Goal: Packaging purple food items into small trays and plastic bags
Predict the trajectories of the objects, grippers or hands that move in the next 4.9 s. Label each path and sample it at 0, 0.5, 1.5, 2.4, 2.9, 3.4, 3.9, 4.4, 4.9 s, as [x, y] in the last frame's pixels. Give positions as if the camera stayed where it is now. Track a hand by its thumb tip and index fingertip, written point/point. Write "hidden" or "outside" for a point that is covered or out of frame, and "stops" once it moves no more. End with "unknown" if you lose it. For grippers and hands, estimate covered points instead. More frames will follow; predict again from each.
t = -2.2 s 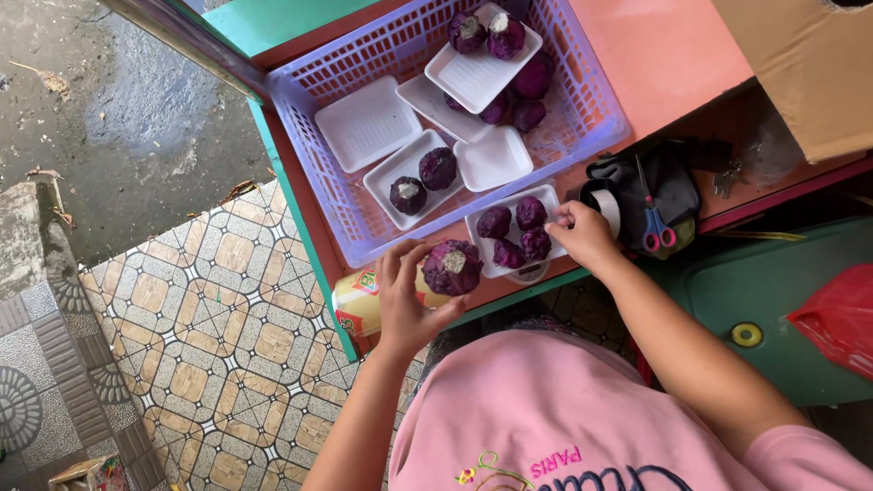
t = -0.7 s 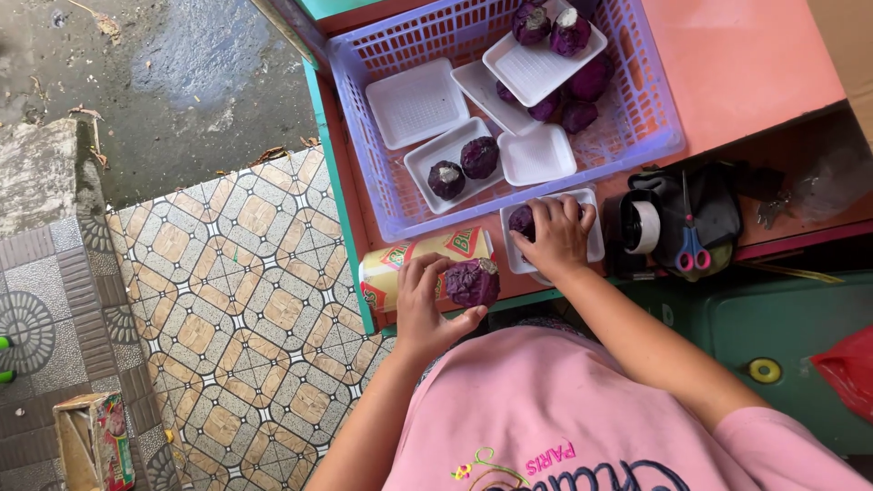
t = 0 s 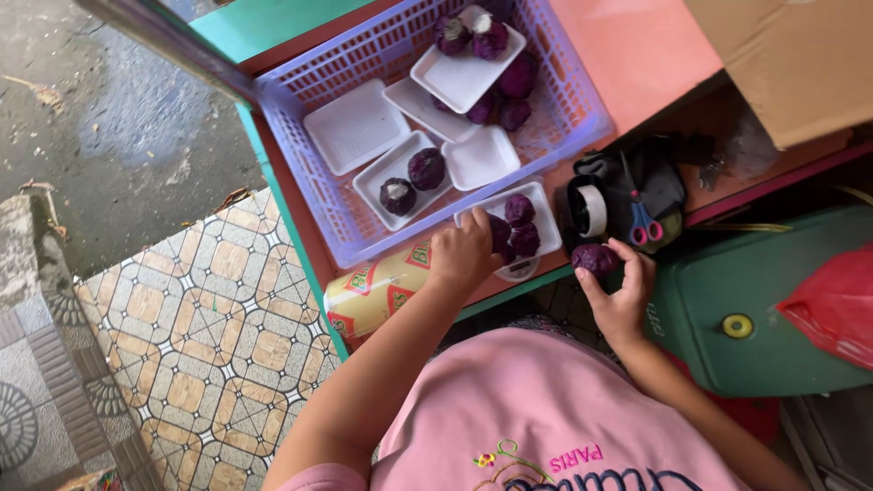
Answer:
small purple cabbage: [494, 232] [479, 230] hidden [477, 221] stops
small purple cabbage with tan stem: [593, 262] [596, 268] [613, 274] [598, 269] [582, 274] [562, 268] [557, 255] [555, 250] [551, 252]
left hand: [497, 260]/[478, 225] [485, 255]/[489, 228] [482, 214]/[499, 190] [425, 211]/[420, 196] [463, 235]/[482, 209] [496, 208]/[512, 192] [500, 239]/[498, 236] [499, 253]/[504, 254] [501, 273]/[495, 258]
right hand: [580, 271]/[613, 241] [605, 268]/[617, 251] [620, 274]/[631, 260] [609, 268]/[619, 256] [593, 268]/[605, 255] [581, 257]/[581, 251] [577, 244]/[577, 241] [575, 240]/[572, 241] [574, 238]/[557, 253]

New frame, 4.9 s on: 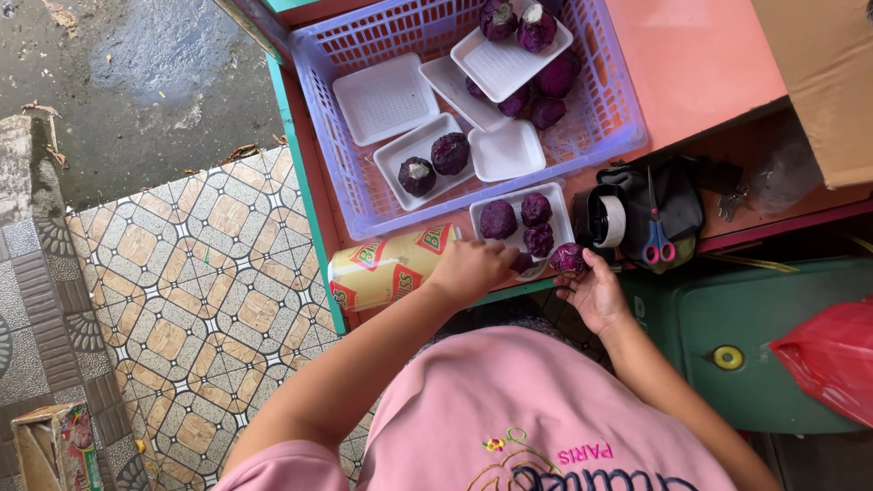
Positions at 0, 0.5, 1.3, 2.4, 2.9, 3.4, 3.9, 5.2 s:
small purple cabbage: [498, 218] [498, 218] [498, 218] [498, 218] [498, 218] [498, 218] [501, 215] [368, 211]
small purple cabbage with tan stem: [569, 259] [580, 259] [582, 261] [589, 265] [590, 271] [589, 269] [582, 270] [498, 224]
tiny purple cabbage: [520, 259] [510, 231] [422, 126] hidden [513, 250] stops
left hand: [512, 273]/[508, 257] [517, 242]/[511, 217] [430, 139]/[412, 120] [508, 259]/[509, 255] [511, 255]/[498, 244] [475, 233]/[475, 226] [502, 224]/[518, 214] [350, 218]/[359, 227]
right hand: [588, 249]/[568, 261] [604, 249]/[572, 257] [597, 255]/[589, 256] [605, 257]/[602, 270] [606, 261]/[598, 276] [605, 258]/[593, 274] [598, 260]/[590, 273] [489, 238]/[498, 208]

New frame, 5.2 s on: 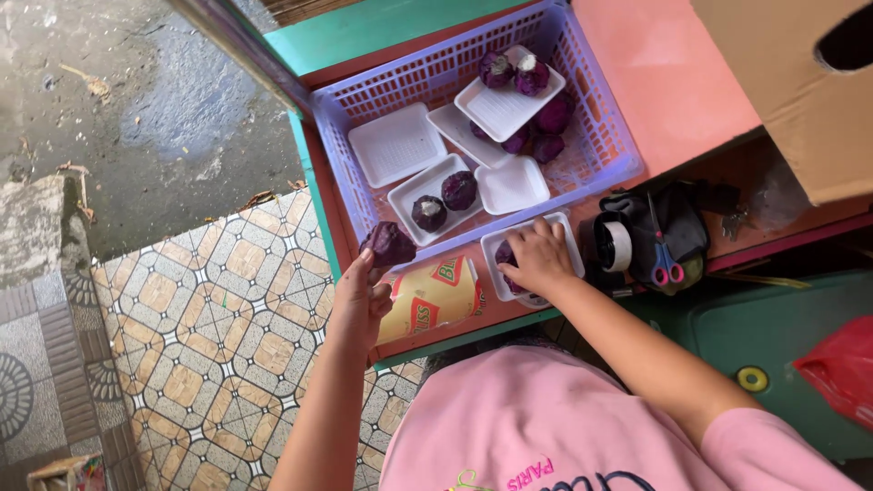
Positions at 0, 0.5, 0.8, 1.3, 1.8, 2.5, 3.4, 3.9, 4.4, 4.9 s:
small purple cabbage: [389, 244] [409, 165] [402, 161] [393, 154] stops
small dark purple cabbage: [547, 147] [547, 147] [547, 147] [545, 140] [550, 144] [567, 157] [559, 160] stops
white foam tray: [509, 95] [509, 95] [509, 95] [509, 95] [509, 95] [509, 95] [519, 97] [448, 185] [508, 103] [577, 115]
small purple cabbage with grey stem: [495, 70] [495, 70] [495, 70] [495, 70] [495, 70] [495, 70] [502, 67] [418, 189] [410, 189] [410, 189]
small purple cabbage with white stem: [531, 76] [531, 76] [531, 76] [531, 76] [531, 76] [531, 76] [535, 72] [433, 159] [404, 122] [404, 122]
left hand: [371, 252]/[380, 260] [420, 159]/[385, 149] [408, 156]/[389, 125] [411, 193]/[396, 160] [381, 262]/[371, 243] [444, 263]/[441, 247] [395, 317]/[392, 301] [398, 318]/[397, 303] [387, 340]/[385, 326] [391, 360]/[387, 345]
right hand: [501, 267]/[508, 237] [507, 267]/[514, 237] [561, 220]/[559, 213] [525, 153]/[558, 139] [538, 147]/[561, 149] [559, 173]/[574, 140] [531, 121]/[530, 122] [472, 176]/[479, 179] [529, 93]/[539, 90] [482, 118]/[471, 111]

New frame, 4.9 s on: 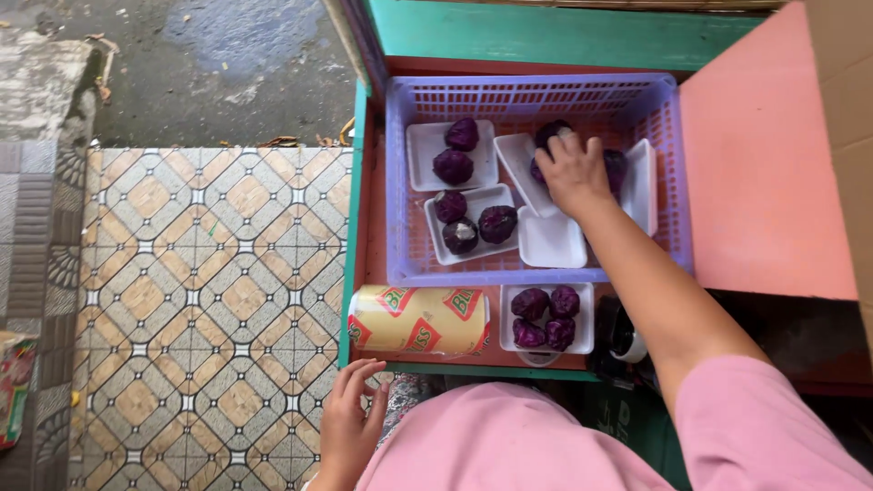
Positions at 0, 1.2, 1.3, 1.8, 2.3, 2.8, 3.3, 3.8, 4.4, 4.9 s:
small bright purple cabbage: [542, 168] [590, 321] [585, 316] [586, 326] [561, 333] [556, 322] [563, 330] [563, 330] [563, 330] [564, 322]
left hand: [384, 385]/[383, 366] [495, 370]/[506, 342] [515, 337]/[530, 318] [528, 299]/[552, 288] [522, 297]/[532, 289] [521, 297]/[531, 285] [505, 317]/[532, 294] [528, 328]/[552, 302] [538, 336]/[554, 297] [515, 309]/[532, 281]
right hand: [552, 166]/[542, 154] [593, 338]/[599, 304] [586, 333]/[596, 302] [582, 337]/[594, 309] [549, 341]/[558, 316] [539, 332]/[554, 302] [600, 314]/[602, 296] [596, 319]/[573, 291] [596, 316]/[576, 292] [543, 336]/[553, 295]

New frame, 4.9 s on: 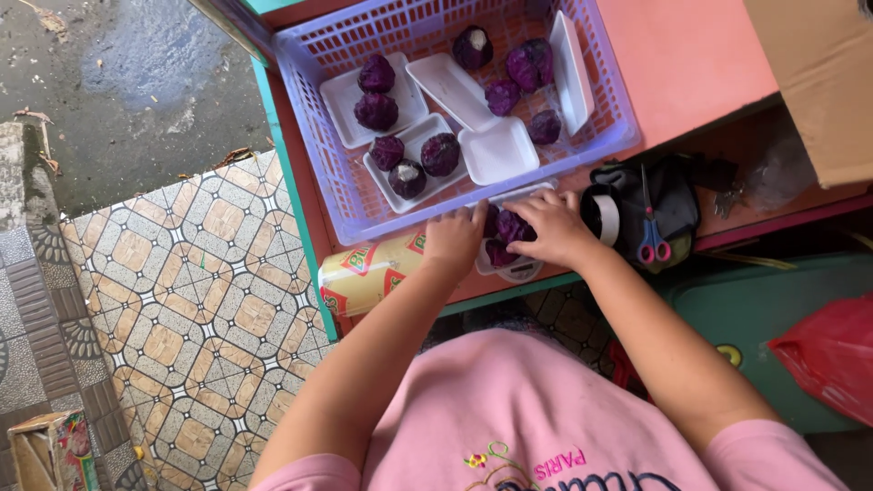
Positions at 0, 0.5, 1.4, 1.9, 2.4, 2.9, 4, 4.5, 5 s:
small purple cabbage with tan stem: [488, 221] [487, 220] [400, 236] [371, 246] [372, 239] [370, 254] [367, 282] [363, 279] [372, 270]
small dark purple cabbage: [544, 127] [544, 127] [544, 127] [544, 127] [544, 127] [538, 126] [542, 219] [514, 218] [516, 217]
small bright purple cabbage: [514, 225] [516, 218] [482, 221] [491, 226] stops
left hand: [475, 233]/[483, 199] [473, 220]/[481, 203] [421, 256]/[386, 226] [385, 262]/[358, 238] [385, 253]/[363, 234] [381, 269]/[361, 249] [386, 294]/[354, 272] [383, 290]/[354, 268] [389, 283]/[362, 261]
right hand: [507, 248]/[506, 206] [513, 234]/[511, 195] [479, 228]/[490, 205] [504, 220]/[511, 204] [581, 199]/[579, 183] [543, 109]/[529, 86] [548, 234]/[536, 199] [512, 236]/[507, 201] [527, 225]/[528, 189]

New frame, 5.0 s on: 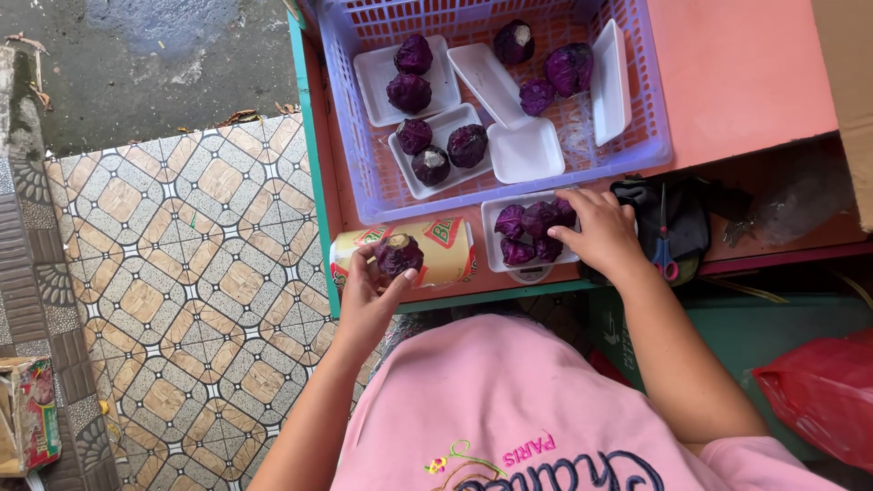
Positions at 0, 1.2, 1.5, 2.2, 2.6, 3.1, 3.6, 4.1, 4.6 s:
small purple cabbage with tan stem: [398, 255] [408, 259] [401, 259] [424, 252] [420, 255] [421, 256] [422, 257] [423, 263] [415, 270]
left hand: [415, 270]/[386, 245] [424, 280]/[394, 244] [415, 276]/[392, 245] [435, 271]/[415, 241] [434, 274]/[412, 244] [432, 274]/[412, 247] [435, 276]/[412, 248] [436, 280]/[414, 252] [429, 289]/[406, 261]
right hand: [554, 230]/[559, 194] [563, 239]/[564, 207] [577, 237]/[579, 209] [539, 250]/[569, 241] [542, 249]/[573, 243] [574, 241]/[590, 232] [597, 239]/[602, 227] [542, 248]/[549, 213] [530, 247]/[536, 221]

